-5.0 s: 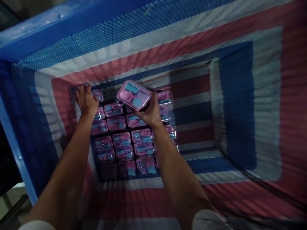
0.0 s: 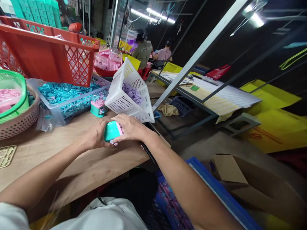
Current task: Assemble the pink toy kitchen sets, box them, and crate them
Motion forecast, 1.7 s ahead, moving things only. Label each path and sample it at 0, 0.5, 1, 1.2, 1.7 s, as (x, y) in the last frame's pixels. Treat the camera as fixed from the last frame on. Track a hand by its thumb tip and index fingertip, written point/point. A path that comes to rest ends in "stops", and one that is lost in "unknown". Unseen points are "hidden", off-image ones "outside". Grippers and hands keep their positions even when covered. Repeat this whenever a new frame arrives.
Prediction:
pink and teal toy kitchen set with clear lid: (113, 132) (115, 130) (104, 125) (111, 128) (116, 138)
left hand: (114, 145)/(111, 126) (115, 147)/(116, 123) (107, 129)/(99, 123) (110, 130)/(104, 126) (107, 107)/(95, 99)
right hand: (114, 141)/(112, 123) (112, 137)/(116, 125) (121, 121)/(110, 119) (125, 122)/(114, 119) (120, 149)/(124, 123)

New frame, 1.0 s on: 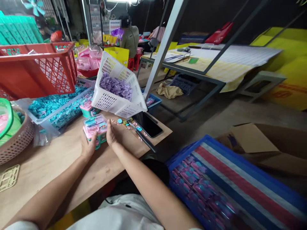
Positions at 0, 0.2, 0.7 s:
pink and teal toy kitchen set with clear lid: (95, 129) (102, 130) (105, 139)
left hand: (97, 133)/(91, 128) (101, 133)/(96, 130) (95, 110)/(84, 105)
right hand: (110, 121)/(102, 121) (115, 121)/(106, 120) (110, 150)/(115, 122)

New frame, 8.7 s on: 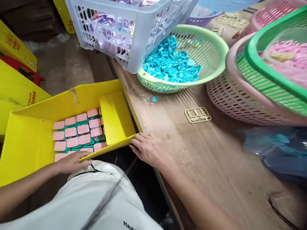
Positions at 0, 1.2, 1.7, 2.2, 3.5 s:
right hand: (131, 144)/(133, 146) (98, 142)/(100, 140) (97, 138)/(96, 137) (108, 151)/(105, 145) unknown

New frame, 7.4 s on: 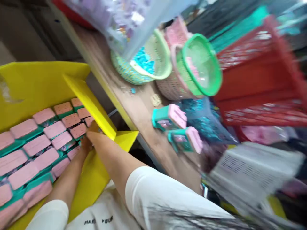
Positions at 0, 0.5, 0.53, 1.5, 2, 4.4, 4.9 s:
pink and teal toy kitchen body: hidden (203, 155) (203, 155) (226, 167) (229, 168) stops
pink and teal toy kitchen body: hidden hidden hidden (226, 172) (218, 152) stops

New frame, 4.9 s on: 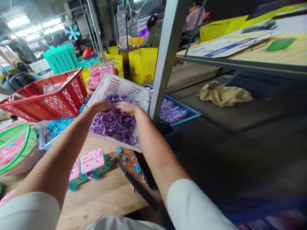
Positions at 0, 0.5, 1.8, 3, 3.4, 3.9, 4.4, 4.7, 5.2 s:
handful of small purple plastic parts: (114, 108) (111, 103) (94, 191) stops
small purple plastic part: hidden hidden hidden (89, 158) (89, 156) (93, 155) (85, 168) hidden hidden
small purple plastic part: hidden hidden hidden hidden hidden hidden (100, 194) (72, 179) (76, 160)
right hand: (110, 107)/(113, 110) (110, 94)/(114, 97) (108, 172)/(110, 172) (96, 153)/(101, 156) (98, 151)/(100, 153) (99, 153)/(101, 153) (100, 198)/(97, 194) (69, 183)/(72, 176) (74, 165)/(78, 164)

